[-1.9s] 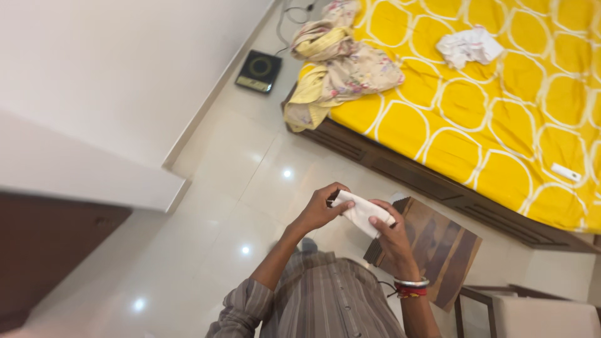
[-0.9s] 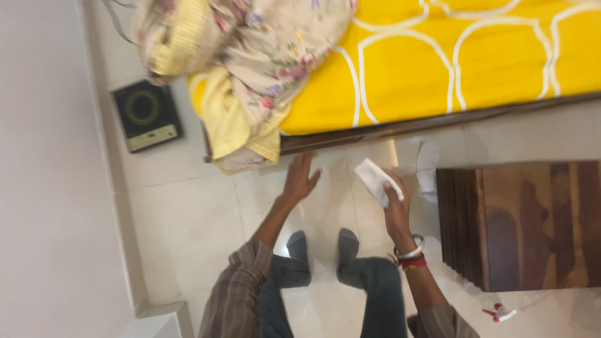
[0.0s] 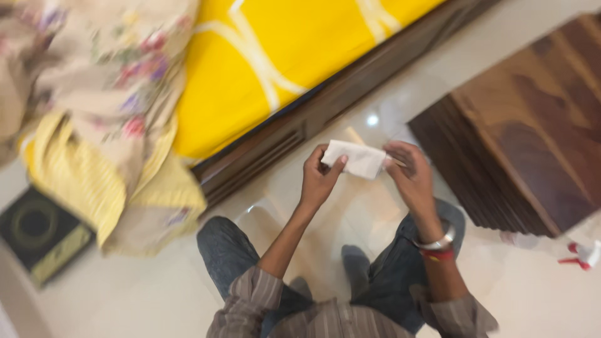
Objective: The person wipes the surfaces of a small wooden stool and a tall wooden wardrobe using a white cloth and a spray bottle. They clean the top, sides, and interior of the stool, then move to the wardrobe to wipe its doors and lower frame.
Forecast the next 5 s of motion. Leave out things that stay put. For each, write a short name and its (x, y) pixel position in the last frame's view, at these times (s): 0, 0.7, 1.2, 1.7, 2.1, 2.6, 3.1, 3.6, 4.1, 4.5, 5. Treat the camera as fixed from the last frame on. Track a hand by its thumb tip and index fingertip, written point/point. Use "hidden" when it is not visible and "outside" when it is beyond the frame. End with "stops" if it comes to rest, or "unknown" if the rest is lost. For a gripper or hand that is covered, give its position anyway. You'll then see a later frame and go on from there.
white cleaning cloth: (355, 159) (437, 215) (423, 225) (440, 244) (368, 210) (270, 183) (257, 179) (259, 172) (261, 167) (261, 168) (255, 184)
clear spray bottle with red and white trigger: (554, 246) (554, 246) (562, 248) (478, 264) (399, 212) (332, 207) (314, 195) (322, 185) (341, 167) (338, 177) (324, 187)
left hand: (345, 157)/(341, 150) (438, 205)/(436, 203) (431, 219)/(429, 218) (449, 272)/(477, 236) (391, 227)/(385, 196) (283, 182)/(268, 158) (262, 185)/(236, 149) (257, 181)/(243, 142) (259, 171)/(250, 138) (257, 174)/(250, 139) (252, 189)/(236, 157)
right hand: (388, 161)/(392, 146) (566, 261)/(581, 269) (584, 267)/(590, 270) (546, 258)/(521, 242) (397, 224)/(419, 168) (323, 173)/(320, 173) (290, 171)/(296, 175) (312, 154)/(309, 159) (342, 131)/(336, 134) (338, 135)/(335, 142) (317, 157)/(319, 159)

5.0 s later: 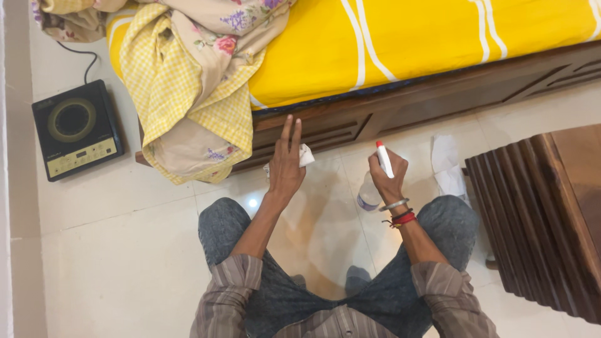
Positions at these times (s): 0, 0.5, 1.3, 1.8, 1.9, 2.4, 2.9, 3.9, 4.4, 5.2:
white cleaning cloth: (303, 156) (293, 159) (338, 156) (350, 158) (350, 160) (339, 163) (323, 159) (336, 119) (301, 135) (334, 114)
clear spray bottle with red and white trigger: (373, 185) (343, 190) (389, 172) (444, 157) stops
left hand: (297, 161)/(300, 120) (288, 161)/(287, 122) (331, 164)/(345, 131) (351, 164)/(360, 142) (352, 164)/(360, 146) (342, 155)/(342, 133) (327, 151)/(320, 139) (297, 151)/(276, 129) (296, 153)/(274, 126) (309, 156)/(284, 121)
right hand: (373, 156)/(372, 159) (330, 165)/(330, 167) (397, 141)/(398, 141) (458, 138)/(470, 134) (453, 140)/(467, 137) (356, 161)/(359, 153) (331, 155)/(333, 145) (330, 133)/(335, 120) (290, 157)/(286, 148) (328, 129)/(329, 123)

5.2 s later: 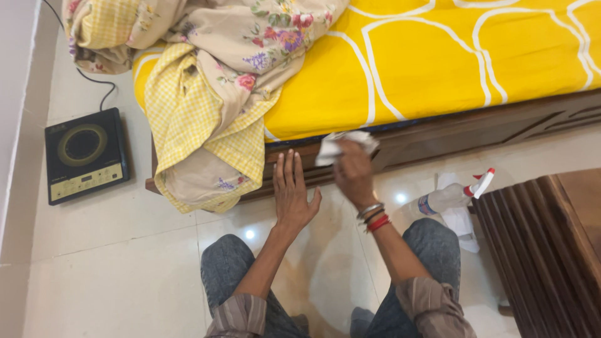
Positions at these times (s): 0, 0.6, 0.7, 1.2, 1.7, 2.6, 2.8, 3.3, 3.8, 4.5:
white cleaning cloth: (344, 147) (298, 153) (303, 149) (334, 150) (460, 120) (426, 128) (396, 140) (399, 145) (448, 132) (424, 137)
left hand: (319, 188)/(296, 153) (309, 188)/(300, 171) (310, 185)/(299, 168) (317, 178)/(306, 150) (321, 178)/(307, 148) (332, 175)/(320, 144) (335, 174)/(326, 145) (337, 169)/(329, 143) (333, 168)/(329, 142) (326, 166)/(327, 144)
right hand: (337, 162)/(340, 156) (284, 174)/(276, 150) (299, 172)/(288, 153) (330, 168)/(317, 153) (445, 129)/(444, 115) (415, 148)/(411, 130) (395, 157)/(385, 146) (395, 159)/(395, 141) (441, 135)/(450, 127) (418, 141)/(426, 132)

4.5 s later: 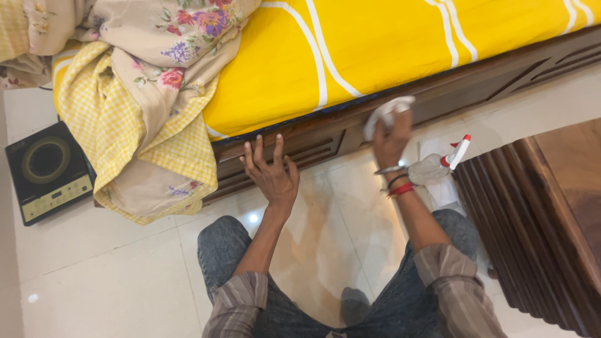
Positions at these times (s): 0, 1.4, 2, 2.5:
white cleaning cloth: (388, 115) (306, 140) (218, 173) (226, 169)
floral blanket with yellow checked lining: (143, 84) (143, 101) (153, 87) (150, 87)
left hand: (286, 158)/(280, 136) (205, 171)/(174, 159) (141, 156)/(124, 154) (134, 187)/(131, 170)
right hand: (382, 119)/(389, 109) (298, 147)/(301, 137) (223, 185)/(206, 175) (217, 178)/(214, 166)

